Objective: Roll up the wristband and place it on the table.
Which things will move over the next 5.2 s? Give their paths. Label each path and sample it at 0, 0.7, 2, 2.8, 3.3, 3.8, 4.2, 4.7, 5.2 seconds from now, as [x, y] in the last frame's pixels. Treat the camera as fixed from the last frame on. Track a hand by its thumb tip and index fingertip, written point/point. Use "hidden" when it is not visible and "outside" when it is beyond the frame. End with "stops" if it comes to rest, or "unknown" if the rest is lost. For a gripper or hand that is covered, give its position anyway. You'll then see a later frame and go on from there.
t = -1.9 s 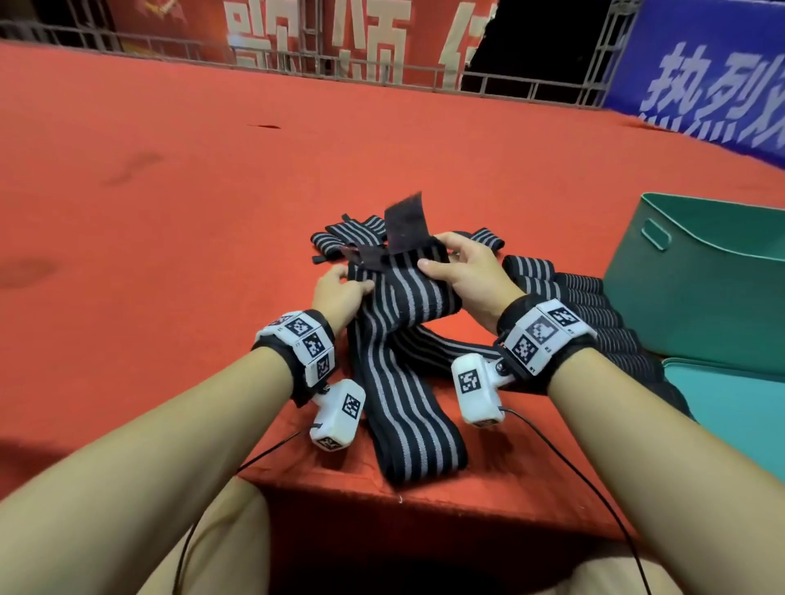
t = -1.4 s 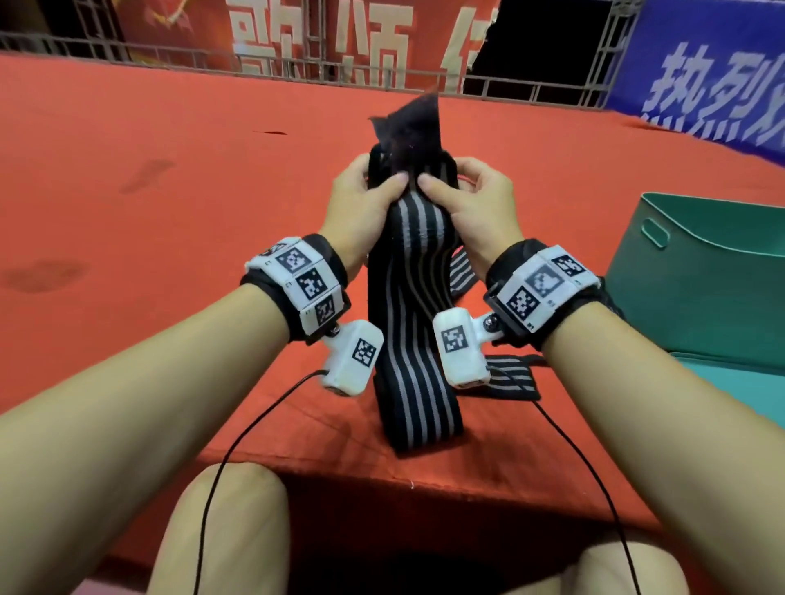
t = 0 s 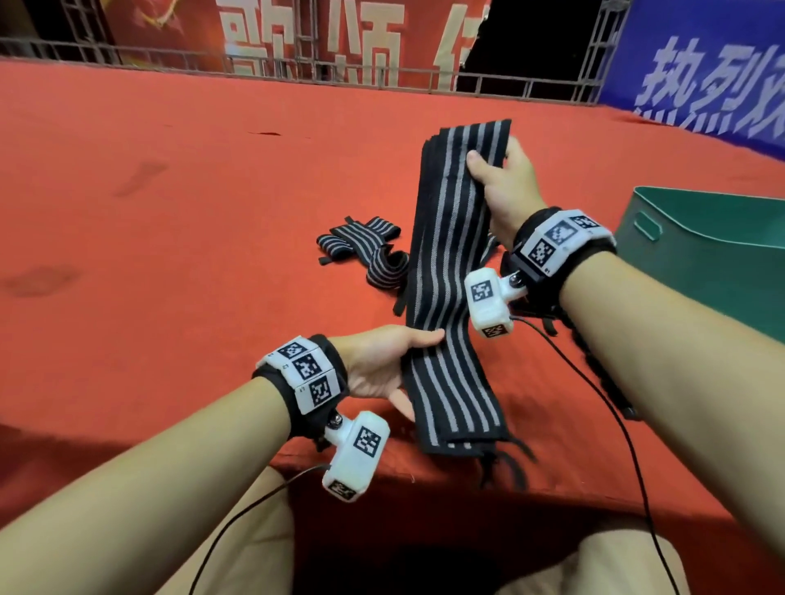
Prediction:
stack of black striped wrist wraps: [448, 288] [410, 328] [409, 377] [409, 377] [409, 377] [407, 378] [407, 374] [394, 354] [391, 343]
black wrist wrap with gray stripes: [491, 248] [491, 248] [457, 254] [467, 269] [476, 360] [469, 351] [455, 316] [419, 305] [419, 288]
left hand: [442, 339]/[454, 367] [362, 201]/[379, 216] [385, 246]/[385, 235] [417, 268]/[438, 262] [427, 314]/[459, 315] [334, 260]/[332, 268] [342, 267]/[330, 273] [347, 203]/[344, 199] [378, 162]/[381, 155]
right hand: [466, 157]/[471, 148] [395, 247]/[390, 214] [433, 294]/[432, 283] [490, 262]/[478, 264] [475, 288]/[484, 307] [442, 284]/[470, 283] [454, 256]/[447, 252] [389, 219]/[386, 215] [407, 178]/[398, 179]

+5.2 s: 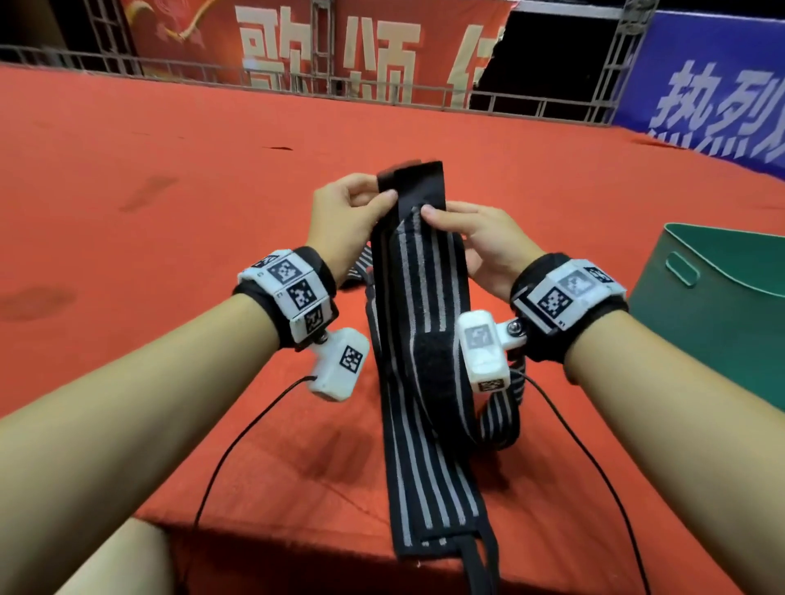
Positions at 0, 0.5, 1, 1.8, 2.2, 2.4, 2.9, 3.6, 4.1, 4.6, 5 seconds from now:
stack of black striped wrist wraps: [399, 393] [413, 400] [416, 391] [399, 367] [403, 393] [398, 400] [408, 406] [402, 397] [402, 407] [403, 368] [409, 432]
black wrist wrap with gray stripes: [435, 350] [446, 337] [454, 330] [442, 347] [434, 360] [430, 367] [429, 358] [425, 347] [428, 371] [445, 360] [421, 361]
left hand: [392, 197]/[396, 190] [426, 161]/[431, 153] [431, 137]/[438, 128] [395, 162]/[407, 166] [418, 176]/[431, 183] [420, 196]/[432, 210] [418, 168]/[433, 192] [408, 167]/[416, 179] [429, 197]/[429, 206] [409, 158]/[416, 199] [431, 204]/[428, 210]
right hand: [424, 217]/[413, 215] [442, 199]/[448, 192] [449, 204]/[441, 200] [455, 210]/[456, 194] [446, 218]/[446, 203] [444, 231]/[444, 219] [436, 216]/[434, 207] [407, 304]/[404, 289] [421, 250]/[417, 230] [465, 220]/[454, 209] [427, 230]/[450, 205]

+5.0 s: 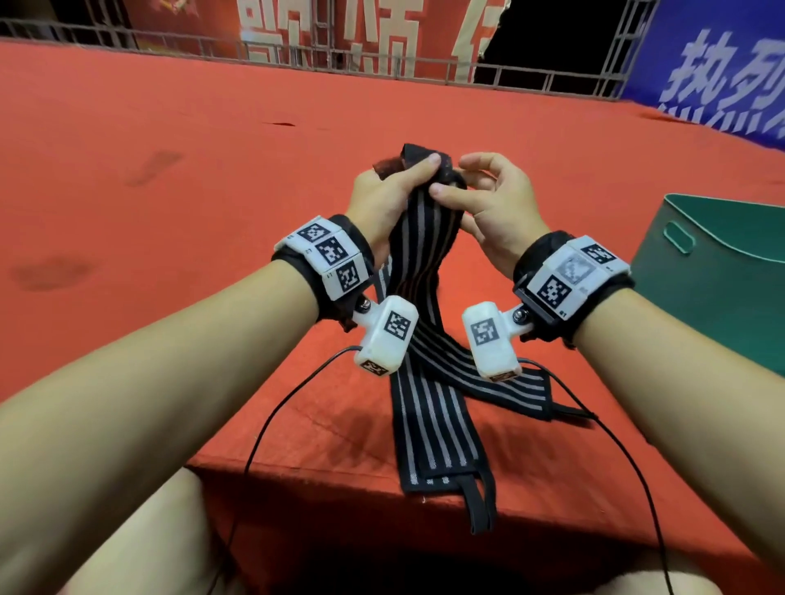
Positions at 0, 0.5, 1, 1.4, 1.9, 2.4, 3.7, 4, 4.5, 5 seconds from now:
stack of black striped wrist wraps: [415, 380] [412, 367] [407, 366] [401, 355] [408, 370] [400, 371] [377, 363] [382, 377] [378, 371] [382, 376]
black wrist wrap with gray stripes: [427, 313] [435, 288] [430, 286] [427, 290] [412, 303] [410, 330] [382, 349] [387, 372] [380, 371] [386, 377]
left hand: [436, 169]/[433, 176] [402, 137]/[401, 131] [381, 121]/[378, 119] [389, 143]/[384, 136] [395, 171]/[358, 171] [394, 291]/[373, 308] [354, 266]/[360, 276] [339, 276]/[347, 249] [341, 245]/[347, 261] [331, 260]/[335, 267]
right hand: [432, 196]/[454, 172] [429, 244]/[431, 240] [419, 285]/[412, 287] [435, 286]/[429, 285] [428, 321]/[431, 313] [420, 364]/[430, 317] [382, 334]/[370, 302] [367, 297]/[382, 301] [368, 261]/[384, 258] [370, 274]/[379, 267]

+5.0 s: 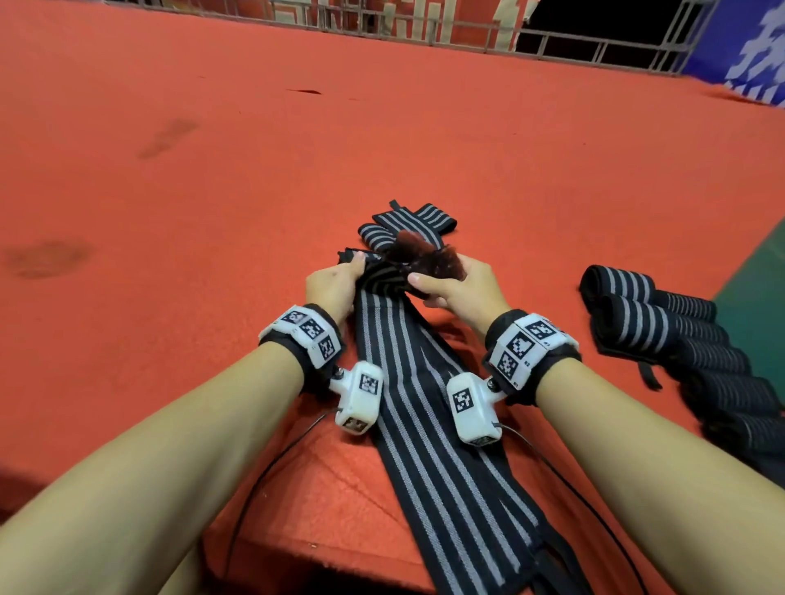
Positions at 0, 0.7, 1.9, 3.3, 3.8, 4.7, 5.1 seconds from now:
stack of black striped wrist wraps: [420, 411] [416, 403] [419, 394] [438, 449] stops
black wrist wrap with gray stripes: [423, 411] [419, 403] [422, 394] [437, 435] stops
black wrist wrap with gray stripes: [412, 228] [412, 228] [429, 254] [578, 264] [674, 213] [733, 248] [508, 317]
black wrist wrap with gray stripes: [433, 220] [433, 220] [433, 220] [433, 220] [433, 220] [444, 245] [443, 293]
left hand: [362, 261]/[367, 269] [380, 264]/[379, 264] [372, 255]/[344, 242] [468, 227]/[432, 241] [479, 280]/[449, 262] [446, 254]/[436, 228] [508, 172]/[502, 208]
right hand: [410, 283]/[422, 276] [412, 289]/[429, 281] [437, 271]/[454, 243] [653, 184]/[674, 179] [709, 132]/[729, 100] outside [467, 245]/[465, 193]

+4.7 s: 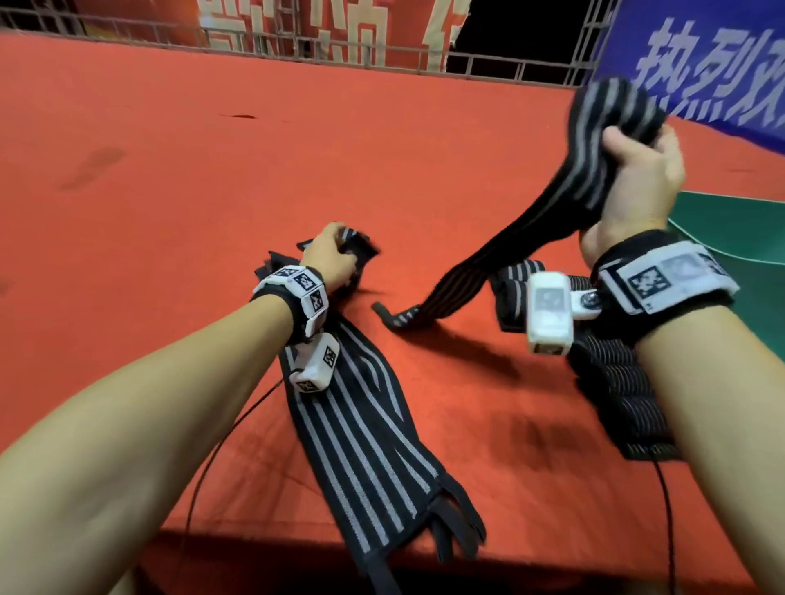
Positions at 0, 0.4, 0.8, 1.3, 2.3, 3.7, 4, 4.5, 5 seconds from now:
stack of black striped wrist wraps: [356, 417] [356, 417] [356, 417] [356, 417] [356, 417] [337, 397] [332, 380] [296, 369] [308, 382]
black wrist wrap with gray stripes: [540, 227] [381, 294] [332, 257] [349, 304] [349, 374] [351, 384] [349, 366] [317, 354] [325, 366]
black wrist wrap with gray stripes: [353, 248] [323, 283] [323, 283] [323, 283] [323, 283] [324, 265] [371, 256] [374, 338] [399, 344]
left hand: [359, 257]/[351, 235] [375, 180]/[379, 210] [293, 172]/[324, 195] [249, 173]/[264, 184] [265, 252]/[266, 250] [282, 282]/[278, 270] [273, 267]/[270, 251] [304, 203]/[320, 230] [306, 254]/[329, 252]
right hand: [593, 143]/[611, 125] [356, 244]/[351, 200] [326, 266]/[336, 245] [365, 336]/[358, 329] [364, 407]/[351, 381] [340, 267]/[339, 265] [379, 223]/[403, 219] [350, 236]/[355, 223] [364, 232]/[371, 221]

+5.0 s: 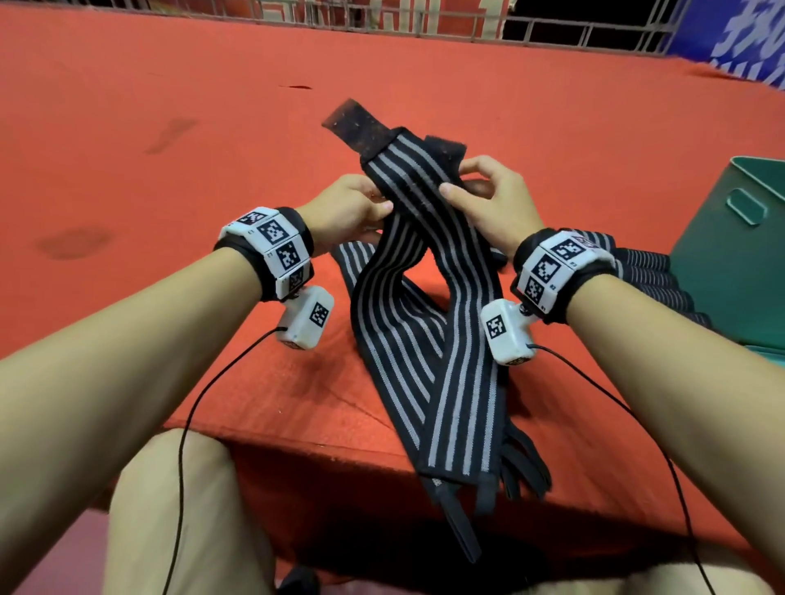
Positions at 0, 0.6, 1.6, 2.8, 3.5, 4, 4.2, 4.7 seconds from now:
stack of black striped wrist wraps: [392, 325] [396, 318] [406, 305] [536, 363] [463, 327] [462, 348] [457, 343] [446, 346]
black wrist wrap with gray stripes: [396, 319] [401, 313] [405, 289] [453, 251] [439, 321] [445, 337] [442, 331] [434, 333]
black wrist wrap with gray stripes: [472, 301] [480, 294] [483, 269] [519, 288] [530, 332] [494, 311] [490, 309] [482, 296]
left hand: [386, 211]/[408, 210] [397, 191]/[411, 187] [451, 145]/[466, 153] [469, 147]/[477, 153] [472, 223]/[484, 211] [485, 234]/[483, 227] [473, 234]/[480, 231] [451, 233]/[469, 230]
right hand: [444, 191]/[451, 180] [429, 194]/[440, 171] [481, 147]/[486, 142] [566, 153]/[601, 151] [553, 239]/[568, 259] [480, 266]/[503, 280] [488, 243]/[488, 266] [492, 253]/[491, 242]

